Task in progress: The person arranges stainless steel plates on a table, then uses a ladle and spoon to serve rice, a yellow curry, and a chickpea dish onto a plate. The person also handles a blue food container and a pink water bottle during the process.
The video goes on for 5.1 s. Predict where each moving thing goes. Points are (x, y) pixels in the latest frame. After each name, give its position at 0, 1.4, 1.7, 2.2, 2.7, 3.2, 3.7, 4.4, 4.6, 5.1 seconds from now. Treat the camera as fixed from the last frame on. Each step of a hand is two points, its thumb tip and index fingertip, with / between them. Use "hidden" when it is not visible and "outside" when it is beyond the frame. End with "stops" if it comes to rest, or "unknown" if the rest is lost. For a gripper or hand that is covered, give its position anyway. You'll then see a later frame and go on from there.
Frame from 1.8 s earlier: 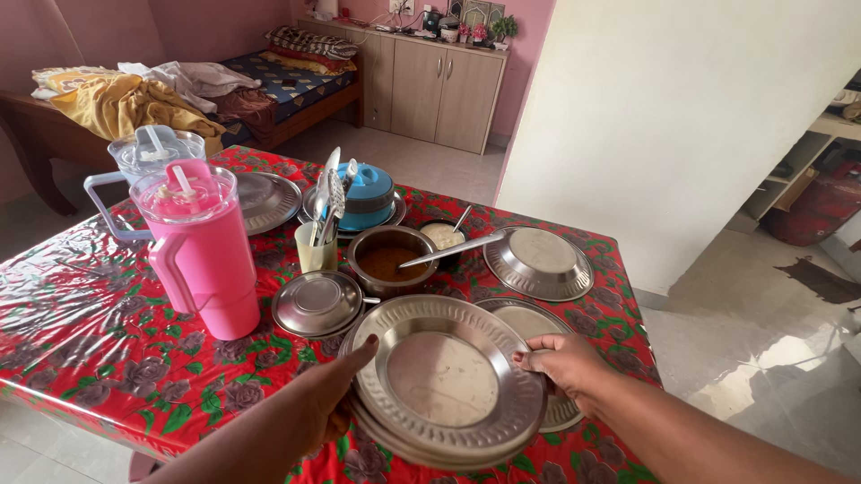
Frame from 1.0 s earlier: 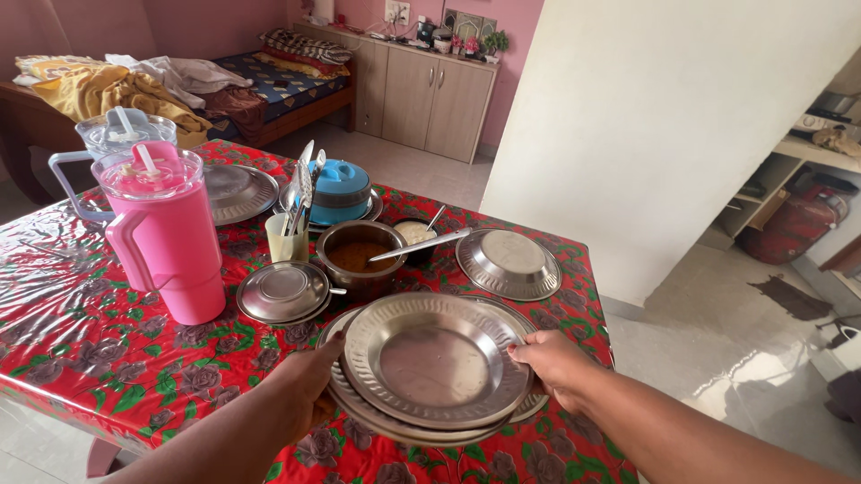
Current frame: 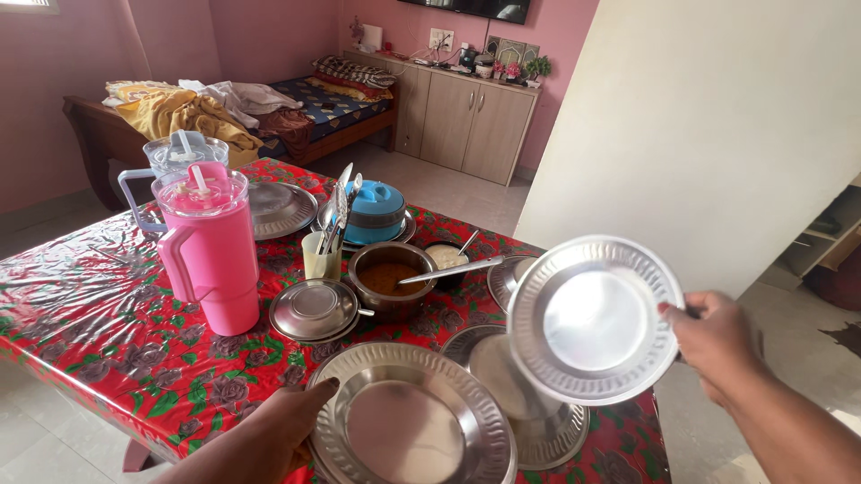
steel plate: (595, 320) (548, 312) (540, 317) (542, 317) (531, 354) stops
stack of steel plates: (410, 423) (420, 435) (421, 424) (422, 430) (407, 426) (425, 386) (444, 282) (393, 201) (433, 215) (427, 281)
left hand: (333, 380)/(330, 411) (337, 387)/(351, 411) (338, 377)/(348, 399) (339, 385)/(343, 417) (322, 389)/(323, 421) (349, 352)/(344, 370) (336, 202)/(342, 238) (271, 107)/(294, 155) (319, 125)/(341, 171) (340, 226)/(340, 243)
right hand: (663, 306)/(670, 302) (537, 363)/(541, 354) (524, 368)/(528, 361) (532, 357)/(533, 332) (492, 379)/(501, 378) (503, 373)/(501, 364) (536, 291)/(532, 284) (491, 200)/(492, 205) (527, 220)/(529, 220) (524, 266)/(522, 286)

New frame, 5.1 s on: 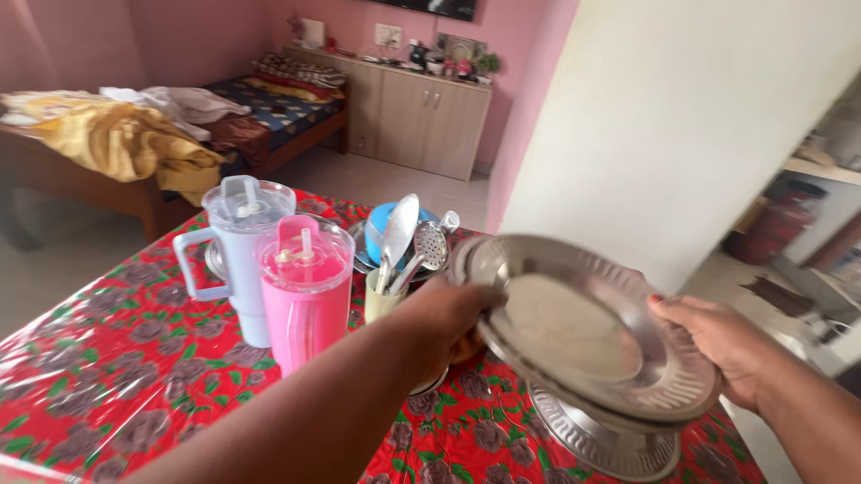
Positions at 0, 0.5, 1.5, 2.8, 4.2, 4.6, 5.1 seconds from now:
stack of steel plates: (579, 329) (558, 356) (522, 416) (608, 408) (627, 359) (614, 331) (589, 323)
left hand: (497, 288)/(497, 305) (456, 296)/(466, 314) (471, 366)/(466, 390) (523, 364)/(525, 377) (546, 368)/(550, 374) (567, 347)/(566, 341) (553, 333)/(546, 337)
right hand: (657, 302)/(646, 317) (676, 309)/(672, 319) (755, 345)/(744, 346) (688, 407)/(681, 393) (686, 339)/(673, 339) (659, 327)/(649, 327) (638, 320)/(630, 323)

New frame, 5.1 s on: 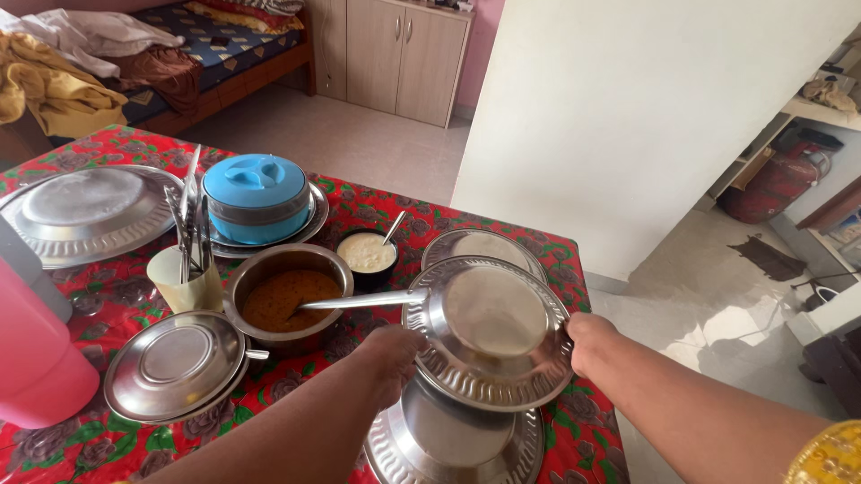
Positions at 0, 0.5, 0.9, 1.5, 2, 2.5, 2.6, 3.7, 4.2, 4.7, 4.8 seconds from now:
long steel ladle: (363, 300) (363, 300) (363, 300) (363, 300) (363, 300) (318, 327) (319, 326) (315, 322) (319, 310) (309, 307) (308, 304)
left hand: (425, 342)/(422, 345) (428, 339)/(427, 342) (430, 337)/(427, 343) (427, 348)/(425, 359) (325, 382)/(329, 392) (210, 386)/(208, 372) (227, 364)/(228, 361) (260, 334)/(265, 328) (249, 340)/(258, 337) (269, 353)/(275, 350) (268, 355)/(273, 349)
right hand: (568, 320)/(558, 323) (565, 325)/(560, 329) (567, 326)/(568, 319) (579, 318)/(588, 311) (442, 300)/(452, 272) (339, 348)/(357, 334) (334, 344)/(358, 334) (356, 331)/(333, 320) (361, 317)/(352, 310) (344, 318)/(339, 312) (355, 317)/(342, 308)

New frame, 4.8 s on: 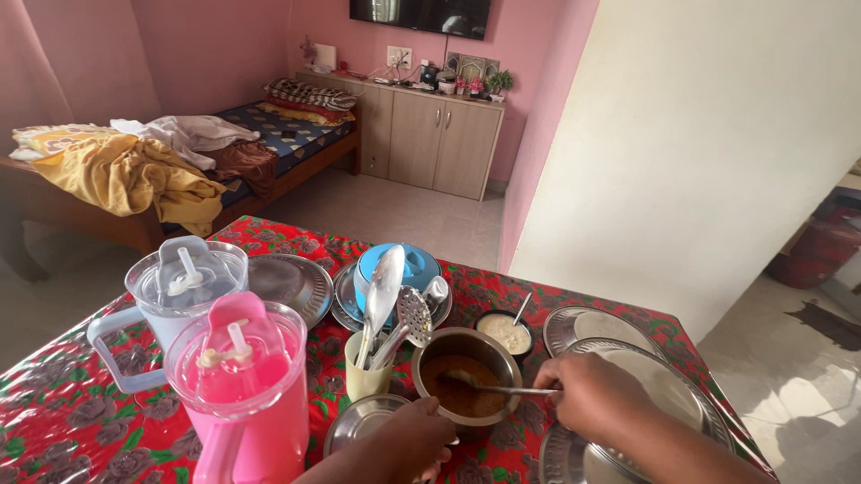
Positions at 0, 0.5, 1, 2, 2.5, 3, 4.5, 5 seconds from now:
long steel ladle: (506, 390) (520, 414) (479, 403) (516, 372) (504, 385) (522, 394) (537, 411) (537, 411)
small steel lid: (363, 422) (363, 422) (363, 422) (363, 422) (363, 422) (363, 422) (395, 442) (395, 453)
left hand: (453, 439)/(452, 433) (445, 429)/(446, 422) (434, 466)/(454, 440) (455, 447)/(426, 398) (454, 449)/(423, 393) (436, 444)/(426, 392) (389, 464)/(327, 417) (388, 482)/(327, 436)
right hand: (566, 404)/(544, 395) (526, 380)/(516, 382) (515, 425)/(493, 403) (549, 382)/(531, 372) (549, 393)/(529, 391) (555, 400)/(541, 397) (443, 461)/(440, 476) (439, 475)/(435, 471)

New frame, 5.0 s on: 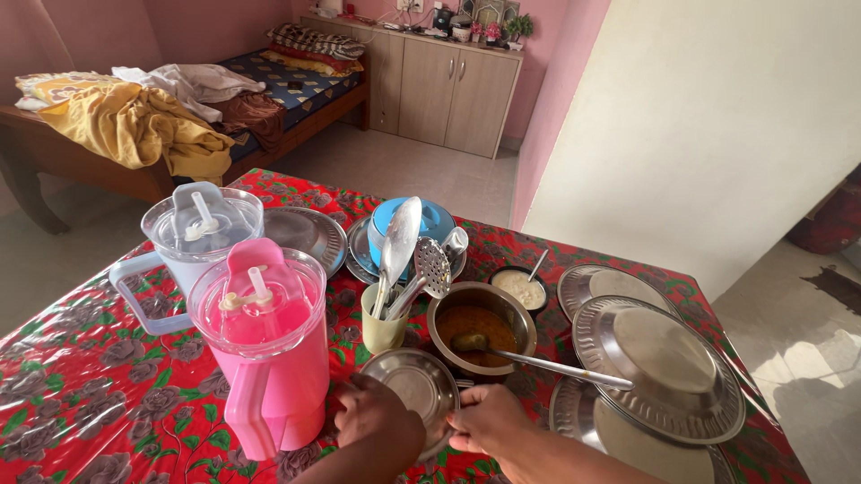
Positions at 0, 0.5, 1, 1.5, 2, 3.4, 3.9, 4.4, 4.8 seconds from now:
steel pot of curry: (480, 331) (480, 331) (480, 331) (480, 331) (480, 331) (498, 342) (514, 337) (550, 348) (512, 404)
small steel lid: (410, 395) (423, 420) (465, 470) (446, 460) hidden hidden hidden hidden hidden
steel bowl of chickpeas: (430, 433) (430, 433) (405, 398) (392, 406) (413, 431) (418, 416) (425, 409) (448, 357) (457, 323)
small steel spoon: (464, 383) (464, 383) (464, 383) (464, 383) (463, 417) (514, 334) stops
left hand: (405, 420)/(346, 376) (381, 418)/(359, 417) (374, 429)/(379, 427) (359, 444)/(365, 431) (372, 464)/(372, 464) (381, 432)/(381, 423) (389, 428)/(388, 421) (416, 375)/(421, 373) (421, 336)/(431, 334)
right hand: (453, 416)/(448, 413) (474, 428)/(467, 415) (522, 453)/(509, 450) (500, 477)/(510, 476) (488, 445)/(483, 436) (531, 360)/(529, 364) (549, 355)/(543, 354) (603, 367)/(605, 373) (570, 417)/(572, 416)

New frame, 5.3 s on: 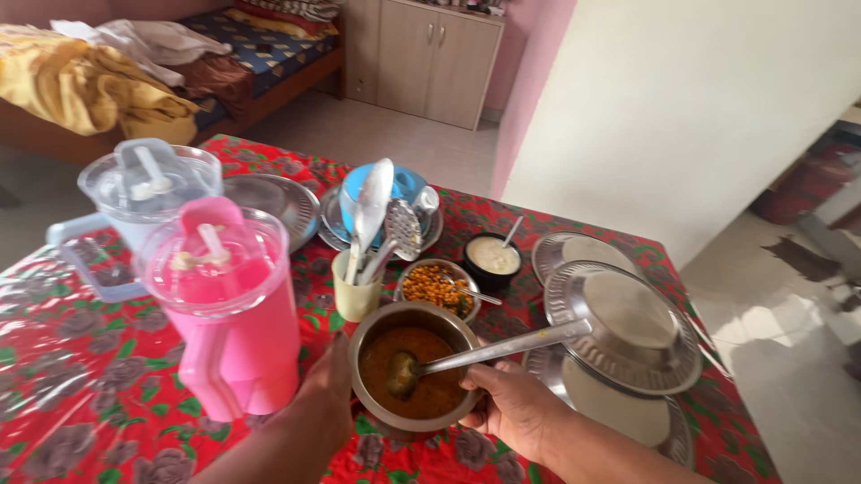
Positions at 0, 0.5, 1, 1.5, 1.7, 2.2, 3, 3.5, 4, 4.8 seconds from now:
steel pot of curry: (416, 370) (405, 375) (412, 370) (412, 372) (416, 374) (417, 375) (431, 368) (481, 389) stops
black bowl of curd with spoon: (492, 259) (492, 259) (492, 259) (492, 259) (492, 259) (497, 268) (541, 258) (494, 314) (455, 328) (447, 338)
left hand: (356, 346)/(364, 361) (349, 344)/(355, 353) (364, 355)/(368, 353) (372, 381)/(381, 371) (366, 431)/(374, 408) (370, 389)/(377, 365) (384, 365)/(386, 359) (422, 375)/(430, 357) (375, 333)/(379, 336) (382, 321)/(390, 329)
right hand: (464, 375)/(467, 377) (463, 383)/(463, 381) (533, 318)/(520, 319) (515, 278)/(514, 283) (517, 274)/(511, 281) (519, 276)/(516, 279) (560, 260)/(552, 267) (509, 304)/(508, 300) (481, 322)/(485, 317) (509, 296)/(503, 294)

